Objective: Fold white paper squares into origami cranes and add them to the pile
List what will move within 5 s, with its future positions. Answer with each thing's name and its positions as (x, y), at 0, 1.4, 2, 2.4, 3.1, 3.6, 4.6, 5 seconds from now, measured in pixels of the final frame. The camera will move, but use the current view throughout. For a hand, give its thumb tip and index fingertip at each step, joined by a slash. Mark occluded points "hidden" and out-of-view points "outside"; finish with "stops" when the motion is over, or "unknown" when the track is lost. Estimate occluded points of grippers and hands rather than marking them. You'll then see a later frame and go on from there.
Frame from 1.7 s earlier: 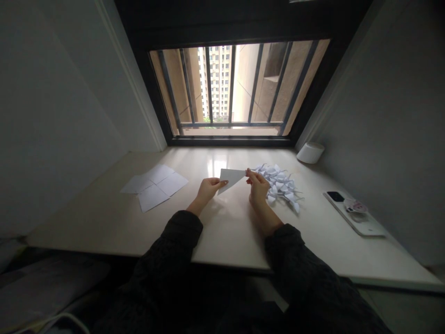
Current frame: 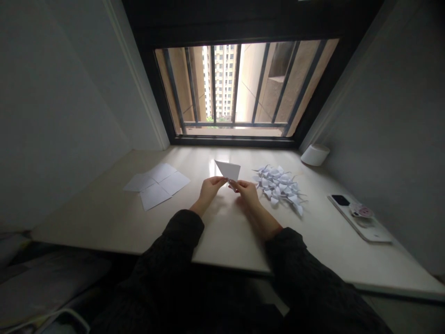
white paper square: (230, 171) (219, 179) (221, 177) (228, 173) (226, 178) (226, 173) (232, 171) (236, 172)
left hand: (227, 179)/(226, 179) (202, 171)/(204, 176) (198, 169)/(202, 174) (215, 170)/(212, 163) (223, 176)/(221, 173) (217, 171)/(216, 172) (217, 173)/(214, 173) (221, 176)/(220, 173)
right hand: (231, 181)/(230, 186) (222, 189)/(224, 195) (224, 188)/(227, 194) (232, 183)/(233, 187) (232, 183)/(231, 181) (232, 196)/(235, 166) (241, 177)/(241, 171) (247, 176)/(244, 173)

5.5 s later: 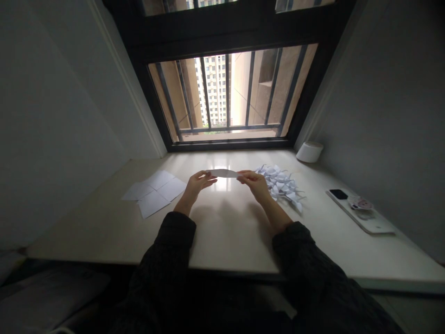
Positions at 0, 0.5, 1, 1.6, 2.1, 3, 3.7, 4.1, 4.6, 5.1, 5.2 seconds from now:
white paper square: (224, 173) (224, 175) (225, 173) (227, 170) (226, 170) (229, 176) (226, 182) (225, 183) (225, 185) (226, 177) (229, 179)
left hand: (213, 173)/(212, 175) (210, 172)/(210, 174) (212, 173)/(211, 176) (211, 173)/(209, 173) (215, 174)/(213, 174) (222, 178)/(220, 174) stops
right hand: (238, 178)/(238, 176) (238, 177)/(238, 177) (241, 175)/(241, 174) (241, 176)/(241, 177) (240, 175)/(242, 175) (235, 176)/(236, 168) (231, 180)/(231, 174) (232, 180)/(231, 174) (231, 181)/(230, 176) (228, 180)/(228, 180) (227, 180)/(227, 182)

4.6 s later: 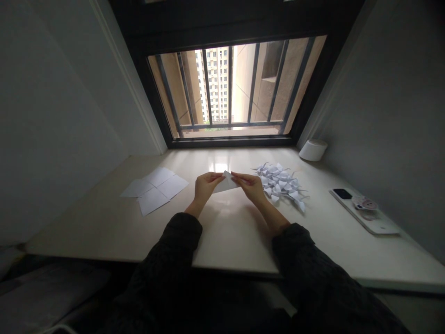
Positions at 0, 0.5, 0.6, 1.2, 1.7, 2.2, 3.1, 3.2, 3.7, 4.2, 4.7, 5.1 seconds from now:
white paper square: (227, 183) (228, 175) (231, 177) (233, 179) (228, 177) (225, 177) (224, 178) (225, 178) (230, 171) stops
left hand: (225, 178)/(224, 175) (223, 174)/(219, 171) (225, 176)/(222, 172) (225, 176)/(225, 175) (220, 173)/(220, 174) (217, 172)/(218, 174) (220, 172)/(219, 174) (219, 171)/(219, 173) (231, 181)/(230, 183) (231, 181)/(230, 183) (229, 180)/(228, 182) (226, 180)/(225, 182)
right hand: (233, 179)/(232, 174) (230, 178)/(230, 177) (229, 178)/(228, 179) (229, 179)/(229, 180) (228, 179)/(226, 182) (228, 181)/(228, 185) (227, 183)/(229, 188) (227, 182)/(229, 187) (232, 177)/(233, 183) (243, 170)/(242, 173) stops

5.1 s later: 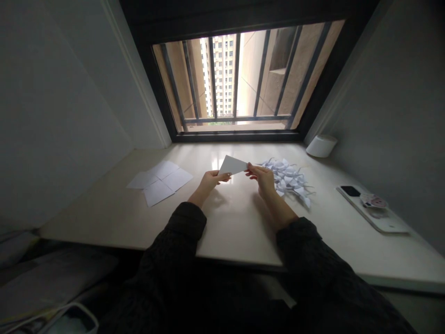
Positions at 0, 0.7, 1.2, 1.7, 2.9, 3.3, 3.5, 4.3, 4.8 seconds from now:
white paper square: (232, 165) (231, 173) (235, 164) (234, 165) (225, 170) (224, 171) (223, 172) (227, 168) (230, 168)
left hand: (230, 174)/(229, 175) (229, 180)/(225, 182) (231, 174)/(230, 172) (229, 171)/(229, 172) (207, 164)/(208, 171) (204, 165)/(207, 171) (202, 165)/(205, 171) (224, 169)/(224, 162) (223, 168)/(222, 165)
right hand: (249, 164)/(247, 169) (238, 177)/(239, 176) (236, 175)/(237, 179) (232, 177)/(233, 182) (226, 183)/(226, 186) (225, 183)/(225, 186) (224, 184)/(224, 188) (232, 175)/(231, 183) (237, 170)/(232, 180)

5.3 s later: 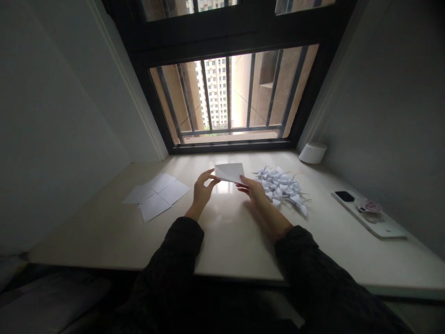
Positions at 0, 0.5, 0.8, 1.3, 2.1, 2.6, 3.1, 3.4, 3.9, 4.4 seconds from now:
white paper square: (229, 172) (225, 174) (226, 174) (229, 176) (228, 183) (227, 185) stops
left hand: (220, 179)/(217, 180) (211, 174)/(211, 178) (214, 175)/(210, 176) (219, 178)/(216, 176) (223, 180)/(220, 171) (225, 182)/(225, 177) stops
right hand: (240, 176)/(238, 180) (239, 177)/(234, 174) (236, 179)/(234, 181) (241, 176)/(246, 172) (237, 179)/(237, 175) stops

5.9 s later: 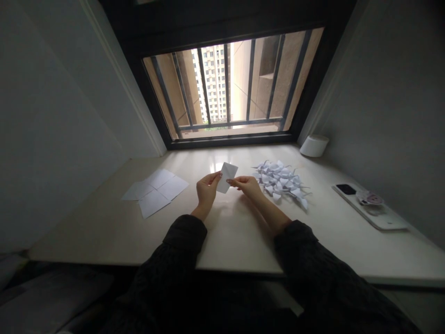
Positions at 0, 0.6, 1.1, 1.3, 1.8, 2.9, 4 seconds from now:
left hand: (222, 175)/(220, 172) (226, 177)/(226, 177) (226, 179)/(225, 180) (227, 179)/(225, 180) (225, 178)/(224, 180) (218, 178)/(216, 179) (211, 171)/(212, 176)
right hand: (228, 181)/(230, 184) (232, 177)/(235, 184) (235, 175)/(236, 179) (237, 173)/(238, 177) (237, 174)/(238, 178) (228, 186)/(230, 188) (224, 184)/(227, 190)

